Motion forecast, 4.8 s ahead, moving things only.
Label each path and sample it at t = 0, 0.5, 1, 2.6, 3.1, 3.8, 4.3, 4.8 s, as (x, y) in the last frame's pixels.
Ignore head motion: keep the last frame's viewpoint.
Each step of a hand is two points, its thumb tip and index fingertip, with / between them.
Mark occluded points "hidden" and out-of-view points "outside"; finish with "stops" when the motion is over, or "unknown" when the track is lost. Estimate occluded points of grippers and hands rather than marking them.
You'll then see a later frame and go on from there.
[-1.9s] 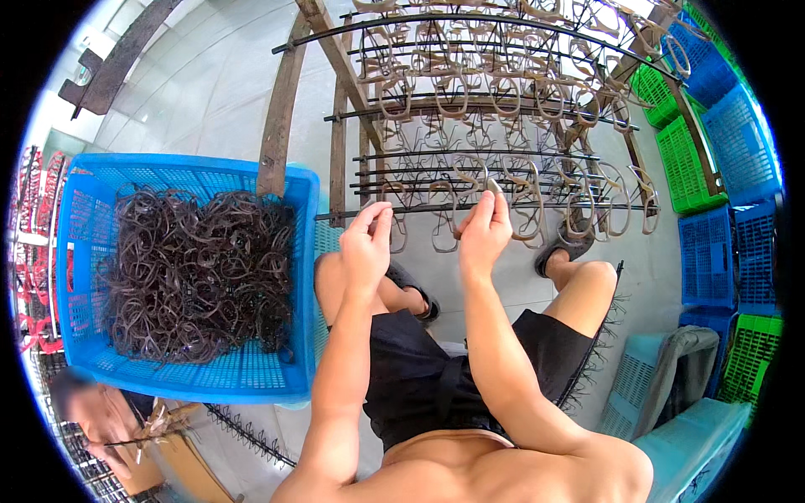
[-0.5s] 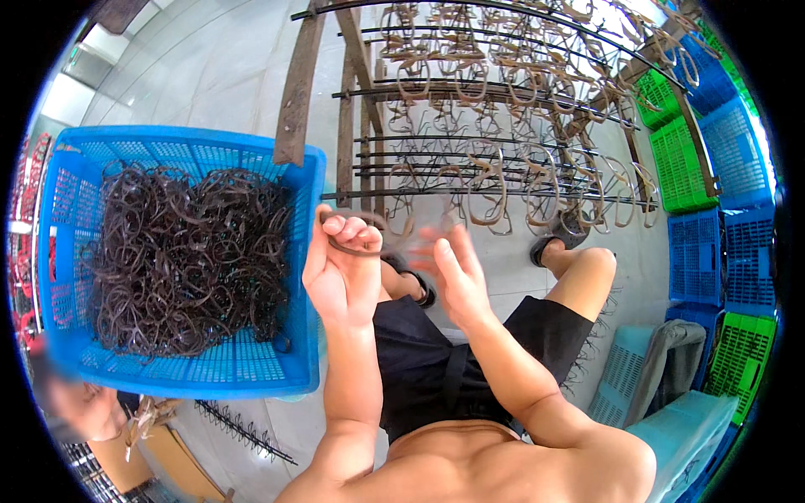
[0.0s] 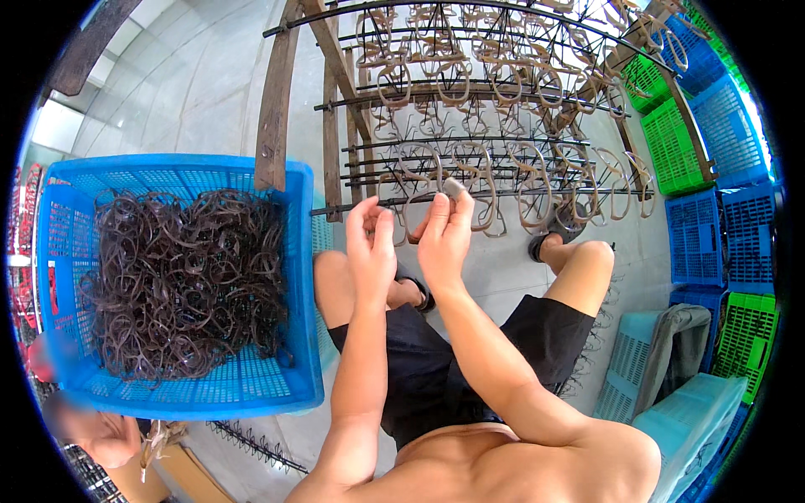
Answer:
black hooked rod loaded with eyeglass frames: (491, 194) (491, 194) (491, 194) (498, 181) (706, 133) hidden hidden hidden
left hand: (386, 213)/(383, 203) (389, 200)/(394, 196) (384, 202)/(395, 199) (334, 200)/(332, 201) unknown
right hand: (439, 198)/(440, 192) (438, 190)/(439, 186) (418, 193)/(411, 201) (617, 192)/(628, 178) (751, 242)/(760, 240) unknown

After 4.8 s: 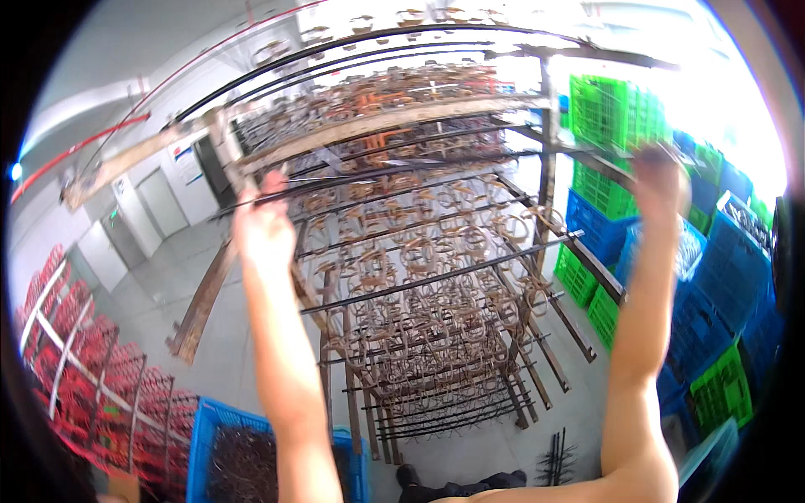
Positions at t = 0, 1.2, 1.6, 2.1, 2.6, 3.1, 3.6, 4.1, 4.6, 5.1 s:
black hooked rod: (440, 163) (464, 436) (465, 431) stops
brown eyeglass frame: hidden hidden hidden hidden (357, 480) (401, 484) (481, 449) (552, 402) (546, 400) (538, 403)
brown eyeglass frame: hidden hidden hidden hidden (344, 472) (345, 470) (355, 478) (346, 472) (401, 483) (423, 479)
brown eyeglass frame: hidden hidden hidden hidden (341, 475) (342, 473) (349, 479) (344, 472) (396, 478) (423, 476)
left hand: (248, 191)/(262, 183) (390, 446)/(397, 448) (336, 470)/(319, 473) (335, 469)/(331, 470) (340, 481)/(339, 480) (337, 483)/(339, 479) (346, 485)/(346, 481) (336, 483)/(337, 478) (380, 478)/(387, 480) (409, 479)/(414, 476)
right hand: (640, 155)/(636, 154) (564, 393)/(560, 398) (545, 395)/(540, 399) (519, 439)/(519, 440) (380, 468)/(380, 470) (400, 477)/(400, 476) (582, 408)/(582, 404) (564, 403)/(561, 405) (555, 401)/(552, 402) (547, 402)/(545, 400)

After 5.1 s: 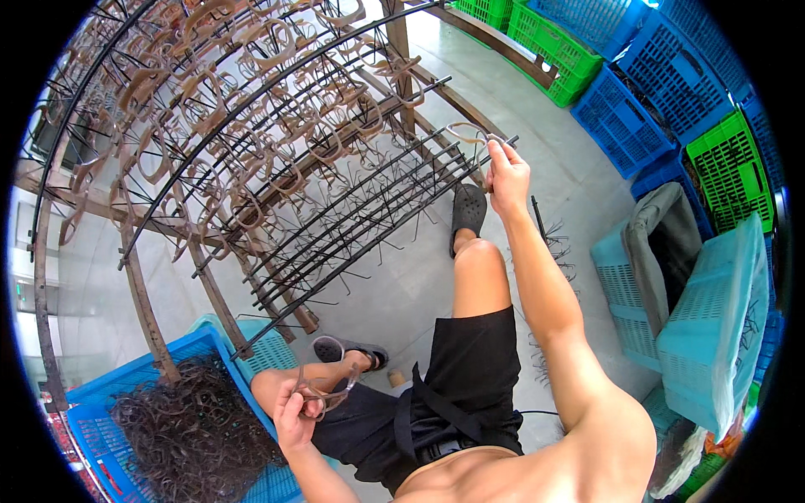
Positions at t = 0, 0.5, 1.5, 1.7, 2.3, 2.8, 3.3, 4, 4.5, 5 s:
brown eyeglass frame: (321, 384) (373, 345) (416, 267) (446, 166) (432, 176) (430, 181) (436, 171) hidden hidden hidden
brown eyeglass frame: (317, 377) (365, 349) (347, 344) (356, 348) (377, 350) (357, 328) (357, 350) (340, 365) (345, 360) (356, 357)
left hand: (294, 397)/(300, 384) (325, 365)/(345, 351) (319, 336)/(335, 330) (357, 358)/(357, 338) (362, 360)/(367, 353) (340, 360)/(342, 347) (326, 386)/(324, 369) (330, 376)/(333, 365) (333, 370)/(336, 360) (344, 372)/(347, 360)
right hand: (492, 143)/(487, 142) (483, 153)/(478, 157) (424, 269)/(422, 269) (463, 170)/(459, 170) (451, 172)/(442, 171) (442, 176)/(440, 172) (461, 166)/(455, 175) (493, 154)/(480, 153) (477, 145)/(476, 142) (478, 171)/(477, 157)

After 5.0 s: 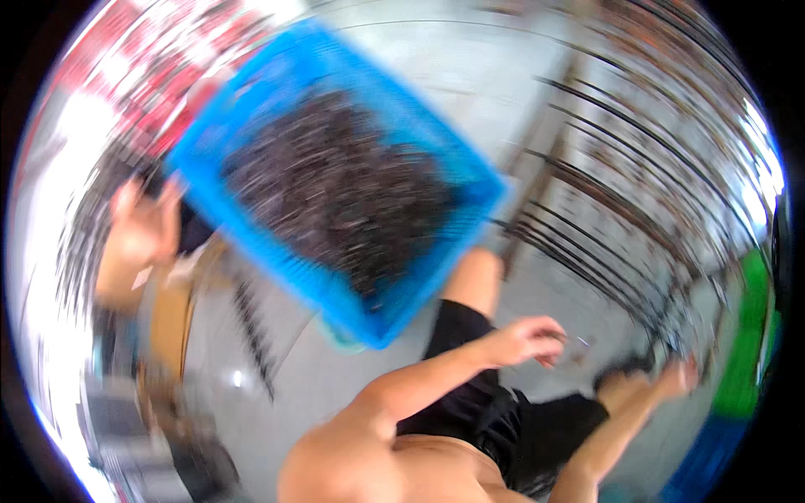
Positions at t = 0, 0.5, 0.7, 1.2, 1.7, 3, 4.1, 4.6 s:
brown eyeglass frame: (572, 348) (573, 363) (576, 364) (573, 361) (580, 367) (584, 370) (575, 394) (616, 372)
left hand: (555, 345)/(562, 341) (538, 351)/(546, 346) (541, 352)/(549, 346) (541, 346)/(548, 343) (548, 353)/(556, 349) (422, 411)/(416, 416) (171, 210)/(169, 210) (322, 332)/(329, 319)
right hand: (682, 359)/(691, 353) (684, 356)/(687, 351) (684, 354)/(687, 348) (692, 347)/(689, 346) (689, 339)/(690, 336) (594, 381)/(590, 370) (586, 402)/(573, 400) (630, 372)/(606, 379)

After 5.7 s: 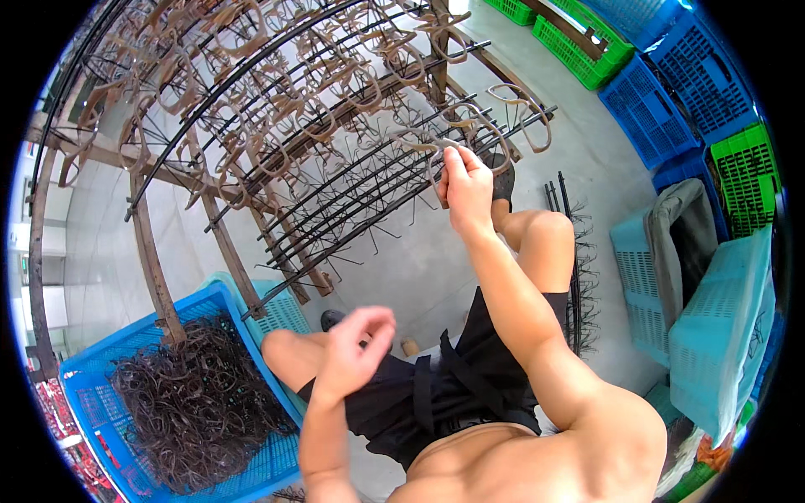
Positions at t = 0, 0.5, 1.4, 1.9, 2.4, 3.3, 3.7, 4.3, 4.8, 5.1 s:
brown eyeglass frame: hidden hidden hidden (225, 379) (313, 363) (359, 277) (393, 191) (382, 196) stops
brown eyeglass frame: hidden hidden hidden (217, 393) (284, 402) (381, 358) (351, 359) (359, 327) (342, 334) (331, 336)
left hand: (388, 334)/(387, 319) (214, 373)/(206, 372) (220, 366)/(223, 366) (206, 395)/(207, 383) (277, 368)/(289, 350) (357, 323)/(388, 316) (351, 355)/(347, 346) (349, 345)/(353, 334) (330, 354)/(338, 347) (320, 353)/(323, 341)
right hand: (449, 151)/(441, 158) (450, 147)/(444, 161) (435, 166)/(435, 157) (425, 180)/(443, 161) (337, 386)/(302, 339) (380, 318)/(368, 293) (410, 193)/(405, 192) (397, 193)/(390, 201) (379, 199)/(381, 185) (388, 214)/(397, 194)

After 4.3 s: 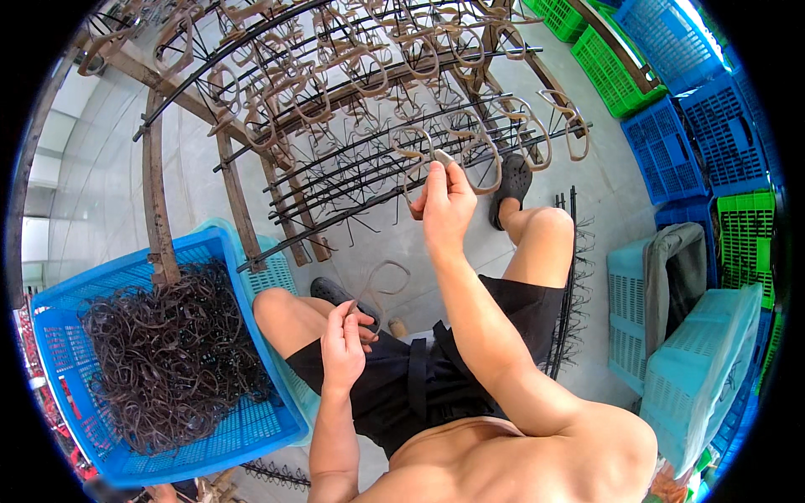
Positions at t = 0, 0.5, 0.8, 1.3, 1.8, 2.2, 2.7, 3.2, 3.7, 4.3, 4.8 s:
brown eyeglass frame: (375, 296) (360, 299) (353, 297) (340, 224) (359, 191) (355, 186) (338, 198) (348, 198) (371, 199) (347, 212) (347, 212)
brown eyeglass frame: hidden hidden hidden hidden hidden hidden hidden hidden hidden (242, 332) (308, 244)
left hand: (352, 315)/(356, 304) (332, 322)/(340, 316) (322, 319)/(327, 307) (311, 264)/(325, 248) (353, 222)/(333, 205) (353, 222)/(337, 209) (342, 224)/(333, 214) (344, 217)/(338, 210) (280, 266)/(272, 257) (241, 332)/(239, 323) (249, 334)/(241, 342)
right hand: (436, 165)/(426, 172) (416, 168)/(419, 155) (426, 185)/(438, 166) (383, 220)/(377, 221) (385, 186)/(377, 193) (376, 183)/(370, 195) (363, 199)/(364, 186) (369, 198)/(370, 187) (387, 190)/(389, 191) (325, 301)/(313, 271) (329, 250)/(323, 240)

